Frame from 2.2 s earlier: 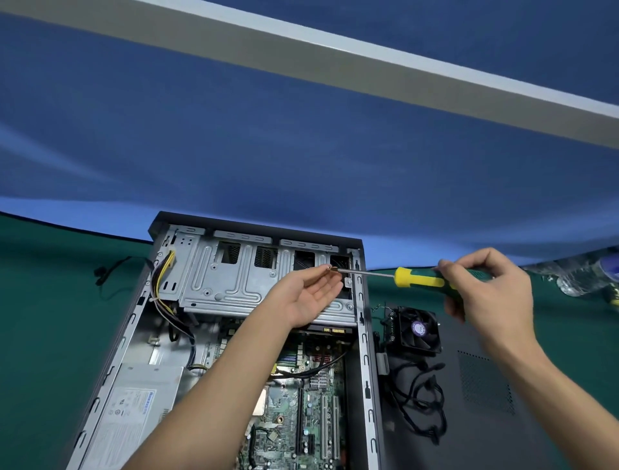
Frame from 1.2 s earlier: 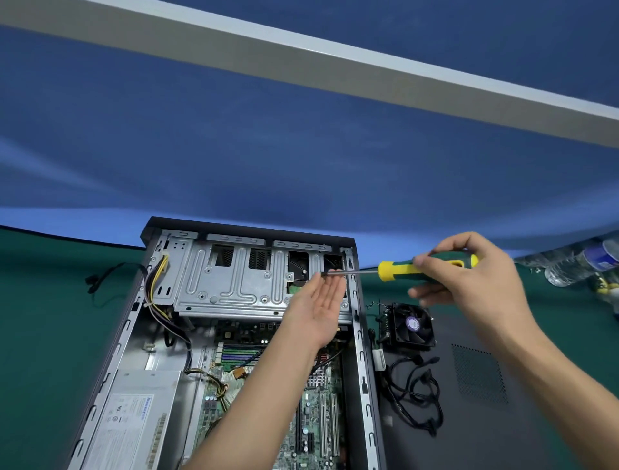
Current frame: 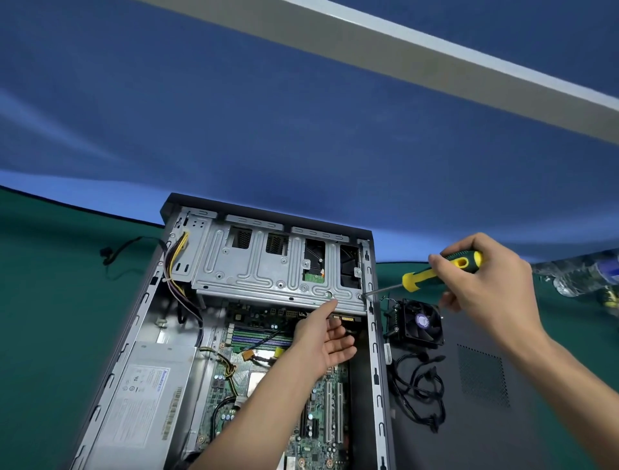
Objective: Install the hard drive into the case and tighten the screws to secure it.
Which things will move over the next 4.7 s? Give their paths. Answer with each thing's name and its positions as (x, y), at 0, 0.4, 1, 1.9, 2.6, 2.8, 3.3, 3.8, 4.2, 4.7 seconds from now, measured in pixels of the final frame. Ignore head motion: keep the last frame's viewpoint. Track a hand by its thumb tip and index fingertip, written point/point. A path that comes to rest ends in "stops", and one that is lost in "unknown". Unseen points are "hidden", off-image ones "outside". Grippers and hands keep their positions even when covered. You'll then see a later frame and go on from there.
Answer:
yellow and green screwdriver: (416, 279) (403, 274) (395, 264) (397, 266) (392, 266) (392, 264) (398, 270) (391, 270) (398, 271) (402, 276)
left hand: (342, 301)/(342, 324) (342, 304)/(329, 311) (342, 309)/(325, 306) stops
right hand: (432, 255)/(444, 258) (408, 243)/(424, 248) (391, 232)/(411, 230) (400, 243)/(405, 216) (391, 232)/(405, 237) (394, 237)/(405, 234) (405, 230)/(422, 238) (391, 226)/(414, 239) (407, 234)/(426, 244) (415, 228)/(438, 241)

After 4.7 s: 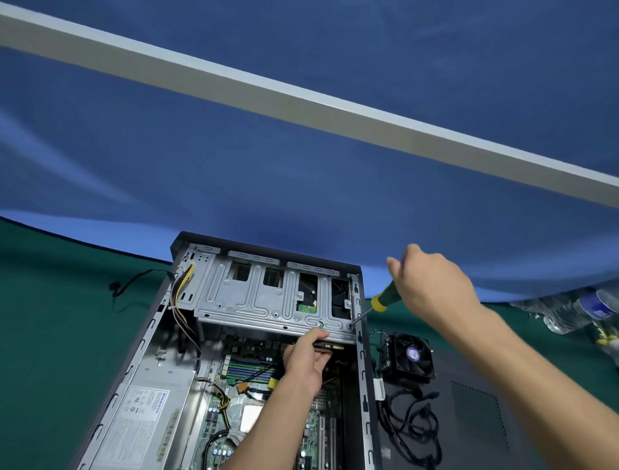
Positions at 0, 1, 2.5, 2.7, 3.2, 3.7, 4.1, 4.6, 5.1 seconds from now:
yellow and green screwdriver: (382, 300) (378, 296) (371, 296) (373, 300) (405, 310) (367, 350) (357, 343) (359, 344) (401, 319)
left hand: (332, 338)/(321, 335) (331, 339)/(320, 334) (330, 339)/(321, 334) (329, 339)/(318, 335) (325, 323)/(300, 338) (316, 322)/(303, 346) (316, 322)/(303, 349) (318, 322)/(313, 349) (326, 323)/(334, 355)
right hand: (391, 259)/(411, 269) (381, 262)/(401, 271) (373, 267)/(381, 266) (377, 278)/(388, 274) (390, 316)/(424, 334) (359, 353)/(357, 361) (351, 347)/(349, 352) (350, 347)/(355, 361) (380, 320)/(381, 327)

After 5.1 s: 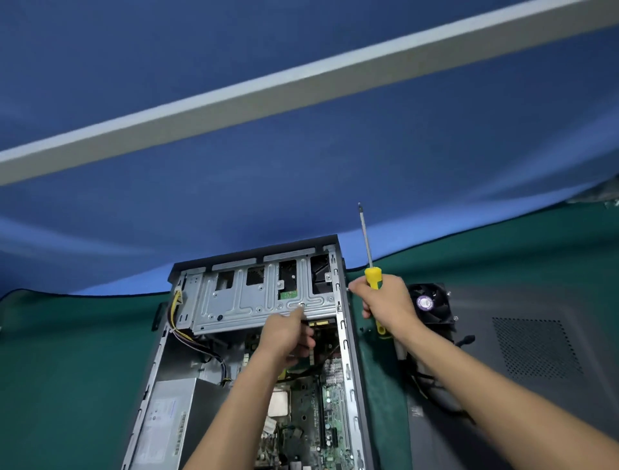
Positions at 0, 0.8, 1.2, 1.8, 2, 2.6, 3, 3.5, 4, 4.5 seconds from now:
yellow and green screwdriver: (373, 277) (311, 268) (320, 293) (323, 293) (322, 295) (315, 278) (315, 270) (327, 258) (312, 256) (303, 255)
small screw: (360, 205) (244, 221) (235, 275) (242, 277) (241, 285) (240, 289) (246, 292) (264, 282) (271, 280) (265, 278)
left hand: (299, 306)/(313, 333) (256, 267)/(262, 263) (240, 271)/(251, 266) (244, 273)/(261, 274) (241, 278)/(256, 282) (240, 280)/(255, 285) (247, 286)/(268, 289) (263, 308)/(277, 319) (296, 310)/(296, 308) (297, 310)/(301, 308)
right hand: (353, 285)/(352, 292) (300, 276)/(304, 281) (304, 301)/(311, 290) (306, 302)/(309, 282) (306, 306)/(308, 281) (340, 276)/(342, 255) (331, 255)/(348, 244) (341, 245)/(357, 234) (320, 242)/(330, 231) (309, 241)/(319, 230)

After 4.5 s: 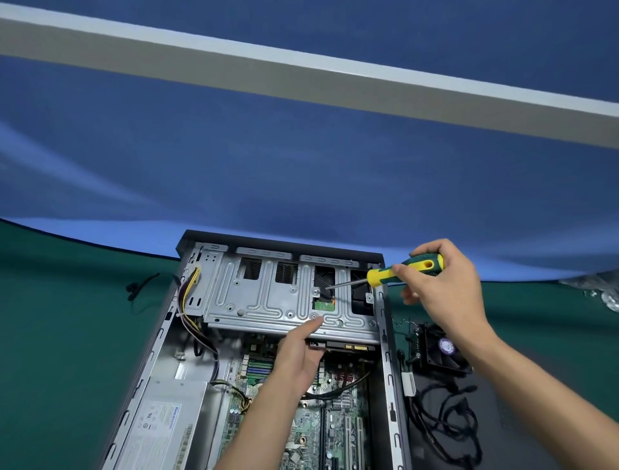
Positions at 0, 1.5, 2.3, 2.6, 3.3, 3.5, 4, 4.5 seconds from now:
yellow and green screwdriver: (381, 276) (326, 261) (329, 259) (325, 260) (317, 259) (313, 260) (322, 259) (326, 262)
small screw: (327, 288) (316, 290) stops
right hand: (394, 264)/(411, 256) (326, 228)/(333, 227) (322, 220)/(344, 213) (325, 226)/(341, 228) (320, 232)/(327, 228) (318, 236)/(320, 231) (314, 231)/(332, 220) (320, 218)/(341, 215)

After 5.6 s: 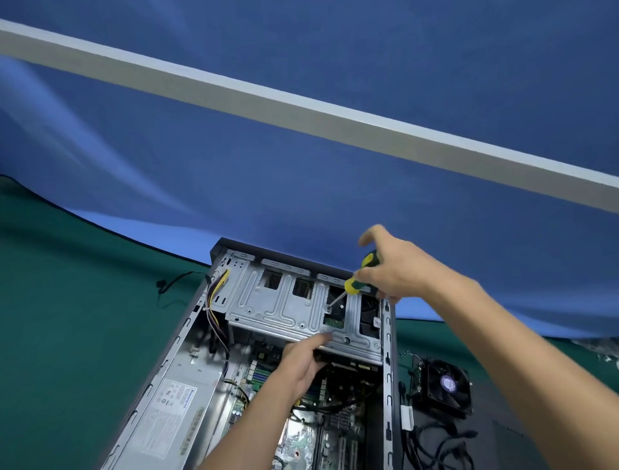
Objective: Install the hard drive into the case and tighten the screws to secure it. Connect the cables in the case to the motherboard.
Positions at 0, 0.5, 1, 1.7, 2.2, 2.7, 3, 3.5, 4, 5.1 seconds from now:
yellow and green screwdriver: (354, 283) (398, 348) (414, 410) outside outside outside outside outside outside hidden
long black cable: (343, 405) (343, 405) (343, 405) (343, 405) (347, 395) (353, 382) (337, 380) (322, 431) (323, 436) (346, 449)
black cable with yellow connector: (317, 408) (317, 408) (317, 408) (317, 408) (333, 398) (336, 382) (315, 378) (310, 382) (318, 384) (329, 423)
left hand: (334, 337)/(334, 339) (336, 334)/(317, 347) (336, 340)/(324, 353) (320, 375)/(326, 369) (340, 402)/(334, 412) (342, 384)/(334, 407) (316, 381)/(307, 400) (320, 393)/(330, 393) (308, 408)/(310, 387) outside
right hand: (355, 267)/(365, 257) (398, 354)/(427, 366) (401, 426)/(422, 446) (400, 376)/(404, 401) (391, 371)/(387, 382) (389, 380)/(394, 368) (362, 405)/(366, 400) (338, 425)/(323, 406) (338, 425)/(332, 419) (394, 415)/(388, 425)

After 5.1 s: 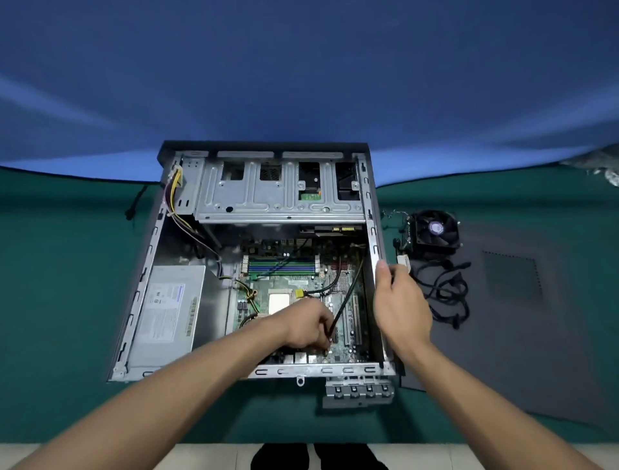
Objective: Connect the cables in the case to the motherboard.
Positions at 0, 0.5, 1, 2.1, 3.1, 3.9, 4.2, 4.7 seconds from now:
long black cable: (345, 300) (356, 308) (364, 313) (375, 306) (374, 305) (374, 296) (370, 308) (370, 308)
black cable with yellow connector: (327, 288) (327, 288) (327, 288) (327, 288) (327, 288) (327, 288) (337, 273) (333, 286)
left hand: (321, 335)/(330, 341) (327, 342)/(325, 344) (359, 333)/(359, 327) (362, 331)/(352, 330) (356, 329)/(349, 332) (356, 333)/(349, 326) (339, 302)/(348, 301) (303, 287)/(310, 290)
right hand: (382, 259)/(380, 272) (406, 264)/(389, 294) (406, 265)/(392, 294) (407, 273)/(394, 296) (407, 273)/(393, 295) (407, 272)/(392, 295) (409, 273)/(392, 289) (403, 248)/(397, 258)

